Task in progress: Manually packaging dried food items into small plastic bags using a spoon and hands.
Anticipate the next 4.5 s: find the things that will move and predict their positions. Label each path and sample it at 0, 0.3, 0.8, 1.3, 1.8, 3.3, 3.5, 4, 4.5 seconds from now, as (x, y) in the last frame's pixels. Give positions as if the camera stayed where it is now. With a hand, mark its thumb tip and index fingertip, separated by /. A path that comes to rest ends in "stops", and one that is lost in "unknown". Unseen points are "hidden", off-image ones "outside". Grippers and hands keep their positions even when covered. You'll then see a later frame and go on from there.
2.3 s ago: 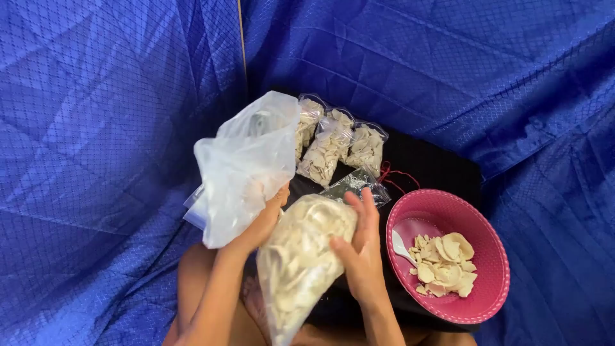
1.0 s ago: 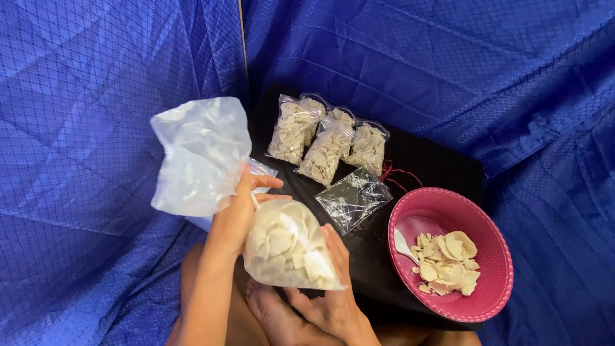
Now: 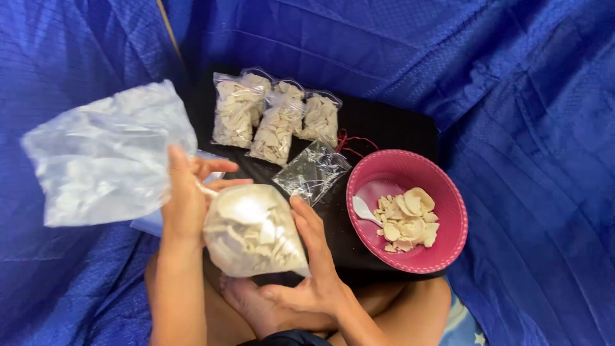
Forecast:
large clear plastic bag of dried chips: (245, 226) (247, 244) (240, 203) (260, 198) (257, 193) (253, 181) (251, 167) (245, 213) (254, 169)
red string: (347, 142) (347, 142) (347, 142) (343, 138) (364, 122) (259, 180) (239, 197) (245, 175) (234, 194)
left hand: (169, 153)/(209, 166) (164, 164)/(232, 179) (184, 150)/(201, 171) (210, 142)/(236, 166) (220, 140)/(250, 150) (230, 131)/(222, 120) (192, 131)/(199, 117) (203, 135)/(215, 168) (169, 129)/(209, 161)
right hand: (261, 291)/(294, 216) (311, 218)/(260, 215) (280, 261)/(308, 189) (361, 148)/(361, 146) (362, 123)/(360, 129) (287, 205)/(281, 212) (262, 257)/(258, 238) (303, 159)/(298, 149) (254, 243)/(253, 233)

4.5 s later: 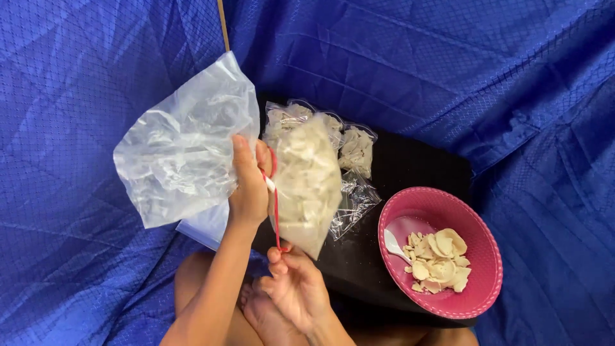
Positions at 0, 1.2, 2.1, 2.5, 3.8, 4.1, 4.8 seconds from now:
large clear plastic bag of dried chips: (298, 185) (287, 206) (324, 224) (324, 221) (339, 239) (342, 241) (336, 243)
red string: (276, 207) (293, 208) (307, 208) (330, 209) (319, 211) (318, 207) (319, 201)
left hand: (234, 142)/(259, 173) (298, 172)/(294, 178) (320, 217)/(319, 211) (329, 204)/(322, 206) (332, 212)/(335, 209) (326, 210)/(327, 205) (323, 211)/(327, 205)
right hand: (285, 256)/(285, 247) (299, 245)/(289, 223) (353, 172)/(354, 171) (343, 231)/(342, 229) (335, 199)/(337, 204) (325, 204)/(325, 202) (322, 199)/(317, 181)

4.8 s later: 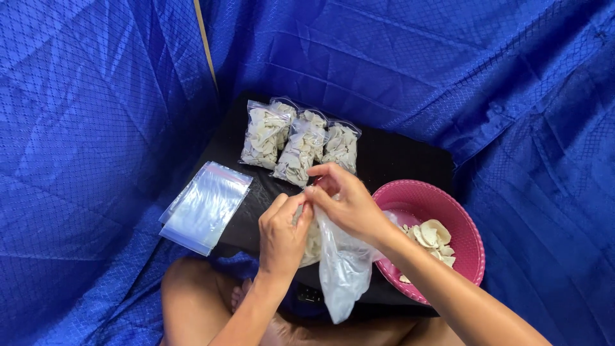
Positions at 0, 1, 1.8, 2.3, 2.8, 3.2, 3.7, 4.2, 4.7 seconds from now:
large clear plastic bag of dried chips: (325, 235) (309, 226) (304, 217) (303, 226) (308, 220) (311, 219) (313, 220) (319, 224) (313, 228)
red string: (307, 195) (295, 191) (292, 197) (293, 197) (297, 198) (307, 199) (310, 197) (317, 200) (314, 206)
left hand: (310, 204)/(314, 199) (298, 203)/(304, 205) (287, 199)/(297, 203) (292, 202)/(301, 208) (289, 199)/(300, 207) (296, 197)/(302, 205) (301, 196)/(306, 199) (312, 203)/(312, 182) (296, 192)/(297, 196)
right hand: (309, 193)/(304, 174) (301, 200)/(298, 191) (309, 216)/(309, 204) (297, 201)/(299, 202) (305, 206)/(302, 206) (313, 202)/(329, 208) (318, 184)/(319, 198) (323, 194)/(342, 204) (337, 206)/(352, 233)

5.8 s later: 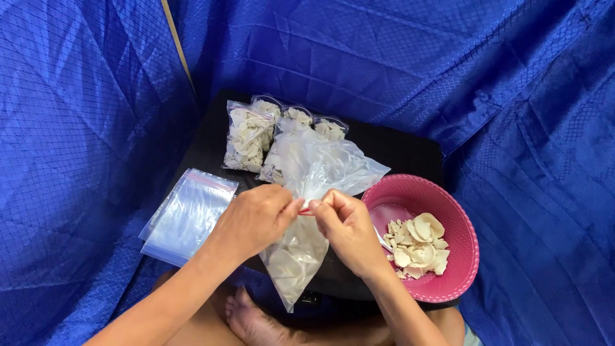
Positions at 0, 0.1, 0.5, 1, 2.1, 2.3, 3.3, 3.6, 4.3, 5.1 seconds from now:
large clear plastic bag of dried chips: (300, 235) (296, 235) (291, 227) (291, 227) (413, 128) (414, 144) (413, 142) (410, 143) (408, 144) (431, 155)
red string: (306, 212) (299, 213) (299, 214) (294, 204) (424, 101) (428, 116) (418, 136) (418, 136) (414, 140) (433, 136)
left hand: (298, 201)/(277, 214) (296, 194)/(272, 212) (283, 194)/(266, 217) (295, 221)/(292, 195) (414, 113)/(404, 111) (417, 132)/(407, 128) (384, 158)/(370, 156) (370, 162)/(361, 164) (399, 153)/(395, 154) (417, 145)/(422, 149)
right hand: (312, 203)/(326, 226) (307, 209)/(320, 234) (316, 218)/(333, 239) (314, 211)/(312, 216) (471, 197)/(474, 182) (450, 201)/(452, 188) (460, 236)/(455, 214) (457, 233)/(452, 214) (417, 150)/(425, 142) (436, 125)/(437, 145)

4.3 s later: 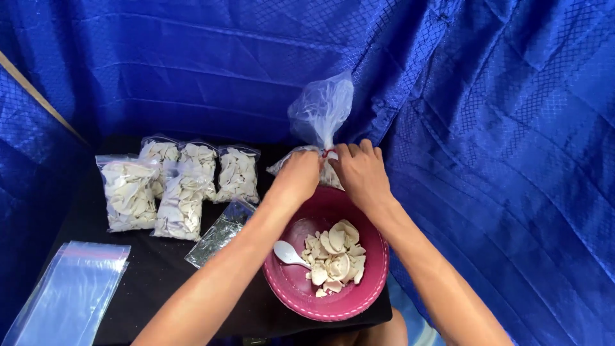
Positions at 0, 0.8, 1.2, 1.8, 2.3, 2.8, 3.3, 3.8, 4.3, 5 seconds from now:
large clear plastic bag of dried chips: (321, 159) (336, 173) (323, 172) (328, 167) (321, 164) stops
small empty clear zip bag: (221, 236) (221, 236) (221, 236) (221, 236) (221, 236) (221, 236) (221, 236) (221, 236) (206, 287) (197, 334)
left hand: (317, 167)/(315, 168) (328, 159)/(335, 161) (324, 168)/(324, 171) (323, 155)/(325, 156) (316, 155)/(320, 154) (297, 151)/(300, 154) (295, 170)/(283, 163) (257, 192)/(257, 186) (231, 309)/(227, 284) (202, 300)/(205, 297)
right hand: (333, 161)/(339, 151) (334, 141)/(341, 160) (318, 145)/(319, 157) (335, 140)/(330, 134) (323, 158)/(323, 154) (332, 163)/(335, 164) (350, 175)/(351, 160) (358, 192)/(355, 172) (283, 324)/(274, 305) (257, 304)/(255, 279)

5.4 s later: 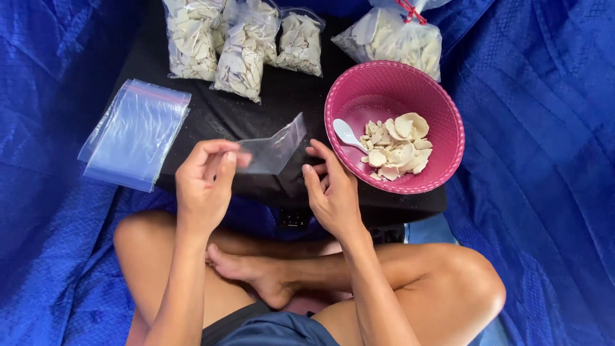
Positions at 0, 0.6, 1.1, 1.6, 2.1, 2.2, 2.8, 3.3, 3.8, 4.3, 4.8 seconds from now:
small empty clear zip bag: (270, 152) (229, 146) (292, 126) (309, 125) (280, 86) (272, 77) (241, 104) (254, 83) (305, 112) (355, 128) (331, 146)
white plastic spoon: (347, 135) (347, 135) (347, 135) (347, 135) (347, 135) (347, 135) (347, 135) (347, 135) (347, 135) (344, 139) (383, 91)
left hand: (232, 156)/(240, 153) (199, 134)/(194, 109) (308, 197)/(304, 109) (329, 175)/(319, 91) (282, 120)/(274, 113) (299, 136)/(292, 131) (279, 140)/(280, 146) (280, 150)/(277, 147) (297, 161)/(315, 96) (341, 175)/(349, 116) (319, 198)/(322, 138)
right hand: (309, 169)/(311, 143) (281, 174)/(280, 147) (297, 157)/(303, 128) (322, 149)/(321, 122) (305, 139)/(325, 84) (298, 146)/(316, 91) (276, 158)/(283, 117) (286, 141)/(290, 103) (306, 151)/(298, 136) (354, 153)/(364, 143) (405, 106)/(403, 112)

